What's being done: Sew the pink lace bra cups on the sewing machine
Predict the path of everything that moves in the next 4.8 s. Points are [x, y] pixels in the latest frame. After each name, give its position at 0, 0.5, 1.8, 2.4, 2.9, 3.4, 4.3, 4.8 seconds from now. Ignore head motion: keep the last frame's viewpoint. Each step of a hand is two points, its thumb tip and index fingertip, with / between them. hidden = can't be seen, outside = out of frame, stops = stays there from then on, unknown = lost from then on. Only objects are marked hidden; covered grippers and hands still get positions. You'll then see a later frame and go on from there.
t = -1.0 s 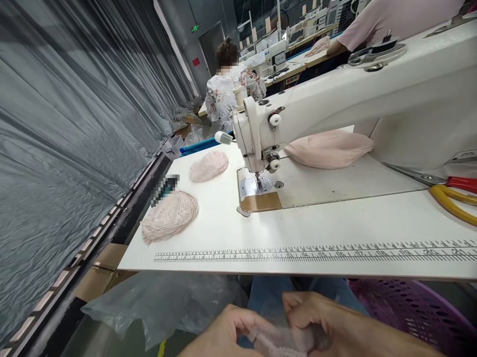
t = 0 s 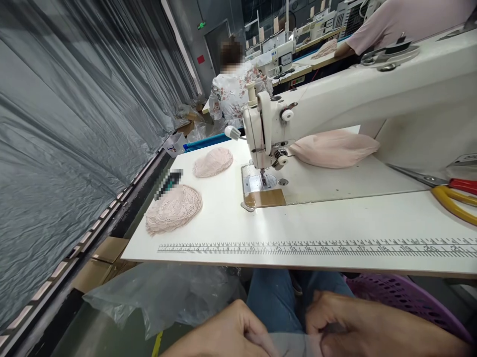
pink lace bra cup with sheer lining: [292, 346] [287, 351] [257, 333] [267, 331] [261, 321] [270, 327] [263, 336] [262, 334]
left hand: outside outside outside outside/[238, 353] [248, 348]/[244, 352] outside [236, 356]/outside outside
right hand: [328, 351]/outside outside unknown

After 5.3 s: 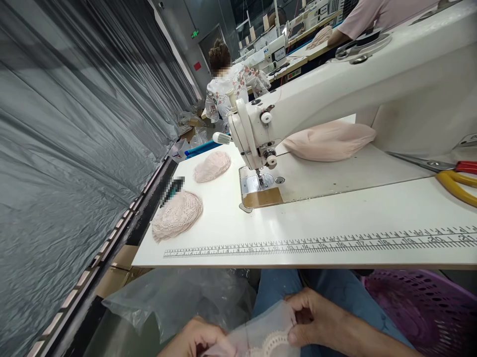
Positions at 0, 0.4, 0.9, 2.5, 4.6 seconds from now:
pink lace bra cup with sheer lining: [261, 336] [268, 343] [267, 349] [274, 349] [283, 350]
right hand: [288, 347]/[292, 343] outside outside outside outside

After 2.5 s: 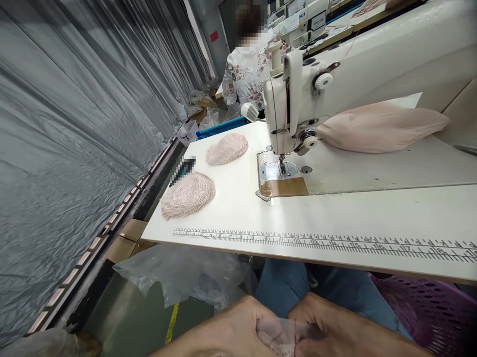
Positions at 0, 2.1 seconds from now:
pink lace bra cup with sheer lining: [285, 337] [295, 340]
left hand: outside outside/[282, 351]

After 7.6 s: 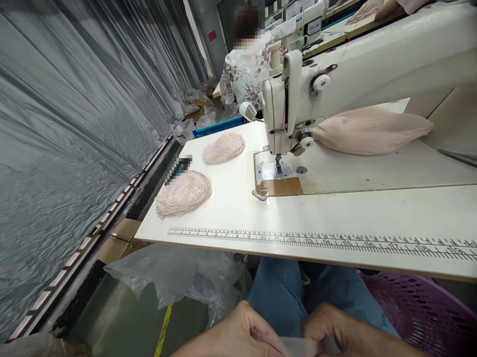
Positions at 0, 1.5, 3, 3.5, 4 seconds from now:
pink lace bra cup with sheer lining: [300, 348] [295, 356] stops
left hand: outside/[291, 356] outside outside outside outside
right hand: outside/[306, 354] outside outside unknown

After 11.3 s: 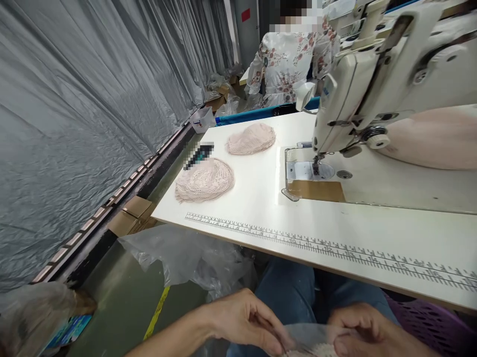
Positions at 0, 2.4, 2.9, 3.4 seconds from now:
pink lace bra cup with sheer lining: [309, 342] [253, 134] [237, 130] [237, 130]
left hand: outside/[298, 348] [239, 129]/[237, 127] [220, 178]/[223, 182] [192, 152]/[196, 161]
right hand: [327, 343]/outside [264, 124]/[270, 119] [232, 170]/[241, 180] [226, 181]/[231, 186]

